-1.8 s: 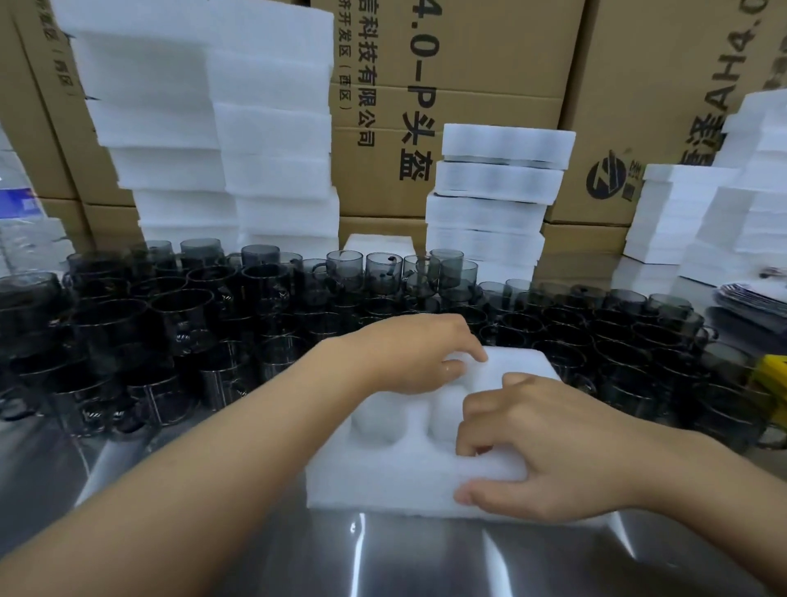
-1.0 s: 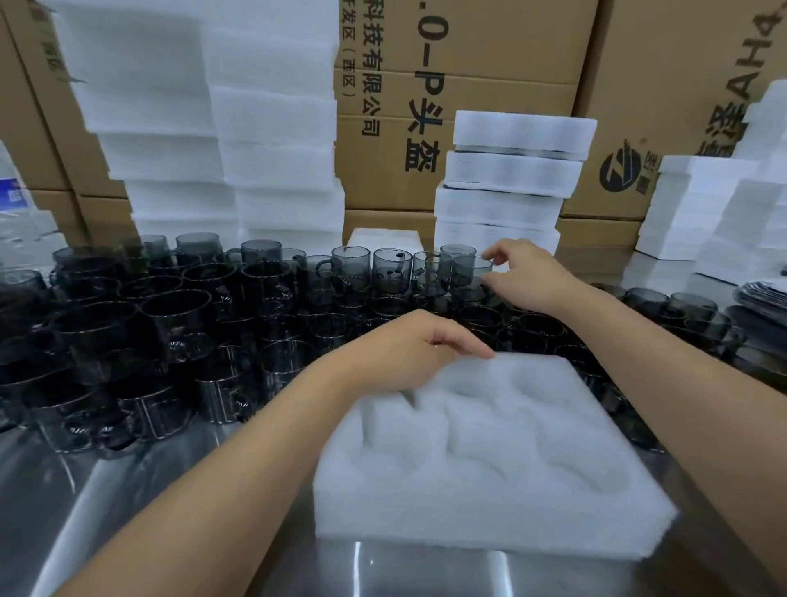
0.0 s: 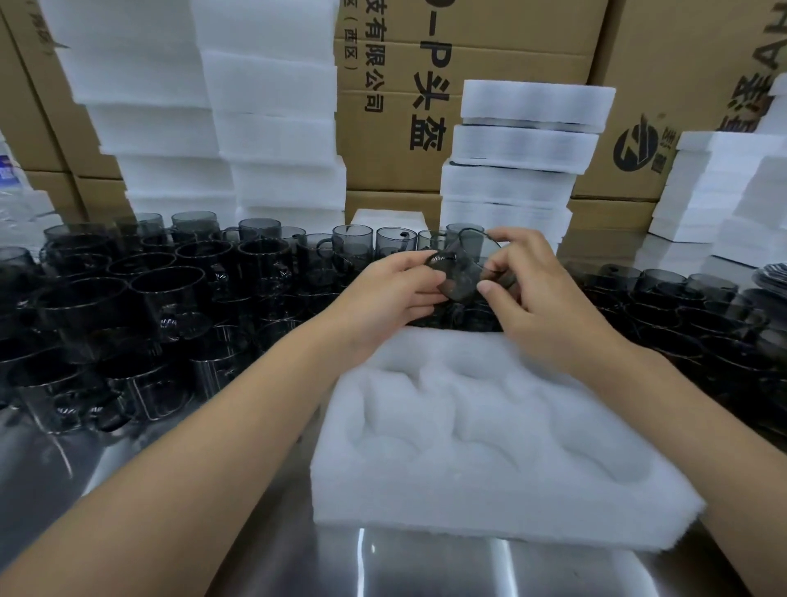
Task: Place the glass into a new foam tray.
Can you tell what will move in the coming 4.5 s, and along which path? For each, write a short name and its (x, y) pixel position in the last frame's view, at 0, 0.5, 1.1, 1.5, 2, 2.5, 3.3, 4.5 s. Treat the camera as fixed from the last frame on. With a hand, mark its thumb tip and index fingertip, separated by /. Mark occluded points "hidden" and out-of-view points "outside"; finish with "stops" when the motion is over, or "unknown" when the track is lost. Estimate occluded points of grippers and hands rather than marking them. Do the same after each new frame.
smoky glass mug: (465, 271) (478, 286) (483, 281) (467, 286) (446, 263) (416, 292) (389, 343) (391, 358)
left hand: (443, 278)/(461, 265) (442, 274)/(453, 257) (440, 270)/(451, 270) (440, 264)/(454, 269) (431, 282)/(422, 295) (408, 275)/(418, 303) (396, 315)/(390, 339) (382, 376)/(380, 334)
right hand: (479, 285)/(483, 285) (459, 320)/(484, 255) (458, 314)/(472, 237) (450, 327)/(466, 229) (466, 286)/(462, 216) (412, 314)/(418, 248) (403, 342)/(381, 313) (402, 376)/(376, 343)

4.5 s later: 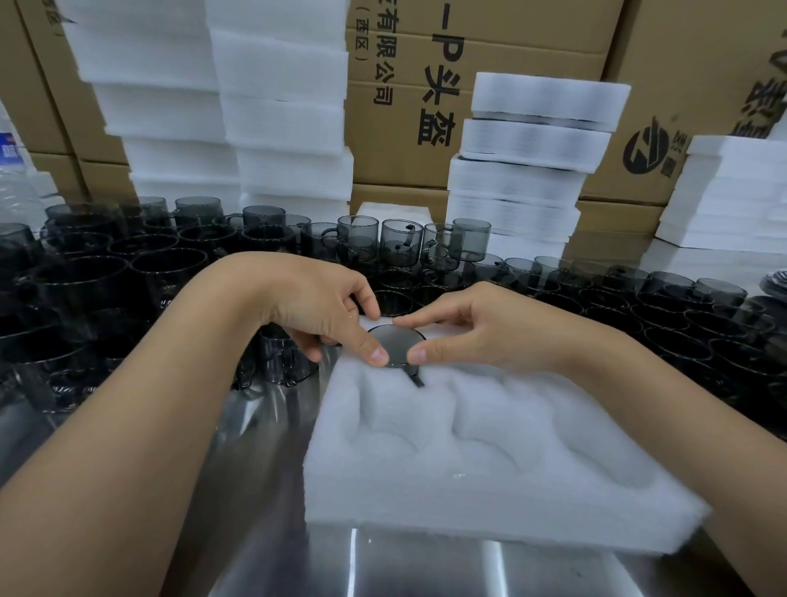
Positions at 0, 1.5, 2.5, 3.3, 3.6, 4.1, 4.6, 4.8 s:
smoky glass mug: (268, 240) (267, 243) (419, 224) (461, 240) (469, 240) (470, 252) (435, 251) (435, 253)
left hand: (385, 365)/(383, 324) (299, 265)/(276, 232) (415, 253)/(418, 232) (456, 284)/(431, 199) (462, 270)/(436, 207) (472, 324)/(455, 211) (419, 299)/(416, 200) (423, 296)/(424, 197)
right hand: (406, 365)/(380, 332) (403, 360)/(381, 322) (478, 214)/(477, 224) (487, 218)/(475, 230) (496, 227)/(472, 237) (496, 240)/(467, 228) (450, 248)/(465, 225) (446, 246)/(462, 223)

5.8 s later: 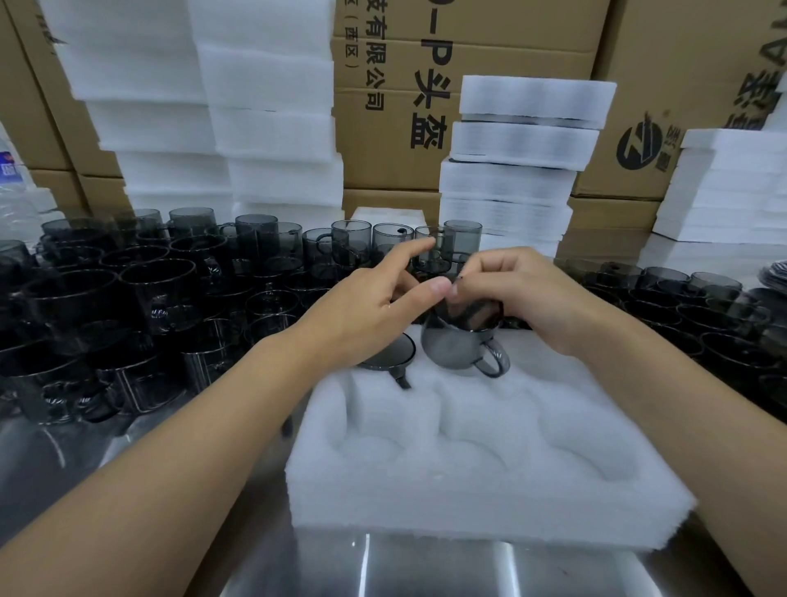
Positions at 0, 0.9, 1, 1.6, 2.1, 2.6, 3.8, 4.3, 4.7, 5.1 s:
smoky glass mug: (461, 330) (467, 341) (467, 344) (467, 356) (467, 361) (466, 352) stops
smoky glass mug: (461, 240) (461, 240) (461, 240) (461, 240) (461, 240) (459, 240) (470, 264) (476, 270) stops
left hand: (443, 278)/(443, 231) (464, 325)/(466, 302) (466, 333)/(466, 311) (468, 347)/(454, 347) (463, 360)/(457, 341) (463, 358)/(457, 339) (465, 360)/(459, 332) (450, 223)/(471, 258) (447, 231)/(461, 263) (445, 252)/(458, 259)
right hand: (447, 296)/(460, 301) (430, 281)/(452, 317) (427, 293)/(464, 322) (429, 315)/(467, 332) (428, 319)/(459, 323) (462, 241)/(473, 245) (463, 266)/(502, 287) (464, 303)/(496, 226) (465, 311)/(470, 242) (447, 321)/(473, 234)

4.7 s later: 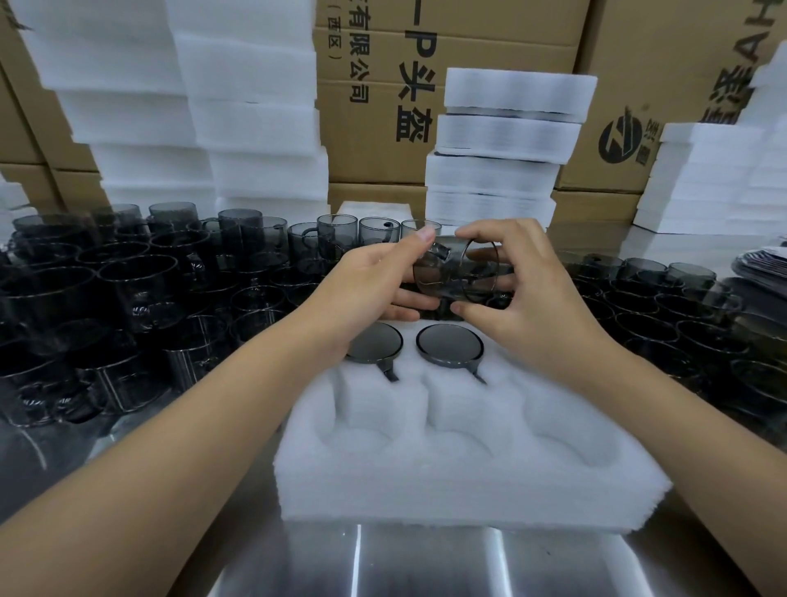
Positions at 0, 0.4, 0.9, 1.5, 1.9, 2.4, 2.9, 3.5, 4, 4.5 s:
smoky glass mug: (456, 267) (460, 266) (473, 268) (501, 262) (539, 318) (534, 338) (533, 345) (528, 348) stops
smoky glass mug: (417, 229) (417, 229) (417, 229) (417, 229) (417, 229) (417, 229) (417, 229) (417, 229) (417, 229) (430, 240)
left hand: (432, 224)/(446, 255) (430, 245)/(444, 252) (441, 285)/(456, 241) (443, 282)/(453, 262) (445, 286)/(455, 269) (446, 286)/(456, 271) (447, 288)/(456, 272) (443, 301)/(453, 285) (436, 308)/(433, 328) (431, 313)/(435, 328)
right hand: (450, 304)/(454, 235) (434, 314)/(458, 227) (447, 311)/(470, 209) (516, 276)/(496, 221) (588, 323)/(504, 289) (560, 354)/(476, 329) (475, 267)/(458, 284) (454, 324)/(433, 290) (433, 264)/(431, 213) (434, 246)/(443, 234)

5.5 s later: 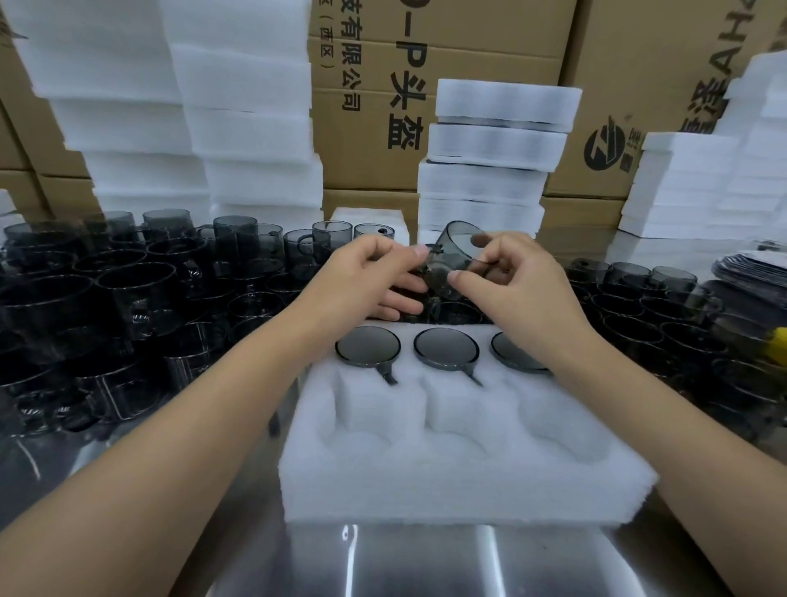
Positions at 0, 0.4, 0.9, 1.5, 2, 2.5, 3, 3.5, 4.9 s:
smoky glass mug: (456, 254) (463, 252) (464, 263) (443, 249) (444, 252) (438, 255) (398, 319) (370, 392) (361, 414)
left hand: (427, 243)/(416, 259) (418, 253)/(423, 256) (435, 282)/(425, 251) (389, 251)/(416, 255) (393, 241)/(413, 269) (398, 235)/(394, 267) (366, 274)/(368, 301) (353, 329)/(350, 361) (367, 267)/(337, 279)
right hand: (449, 273)/(470, 277) (446, 279)/(475, 212) (457, 297)/(466, 233) (439, 283)/(473, 202) (449, 264)/(459, 210) (449, 265)/(454, 209) (439, 320)/(431, 280) (409, 407)/(389, 385) (383, 411)/(354, 385)

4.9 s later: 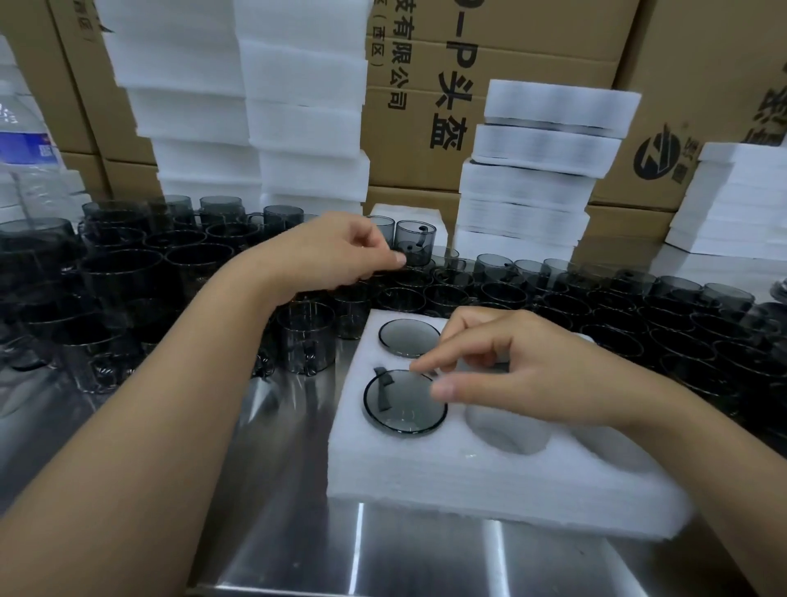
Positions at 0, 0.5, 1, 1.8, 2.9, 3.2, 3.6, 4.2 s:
smoky glass mug: (414, 243) (414, 243) (428, 231) (482, 254) (486, 240) (484, 244) (481, 248) (490, 262)
left hand: (414, 261)/(384, 271) (479, 327)/(470, 329) (480, 330)/(471, 329) (488, 320)/(465, 298) (472, 235)/(473, 269) (449, 218)/(463, 279) (435, 220)/(466, 287) (457, 249)/(470, 253)
right hand: (432, 398)/(400, 373) (445, 230)/(435, 220) (431, 235)/(433, 229) (489, 261)/(494, 267) (521, 248)/(493, 258) (505, 271)/(492, 246) (487, 258)/(491, 257) (491, 248)/(504, 250)

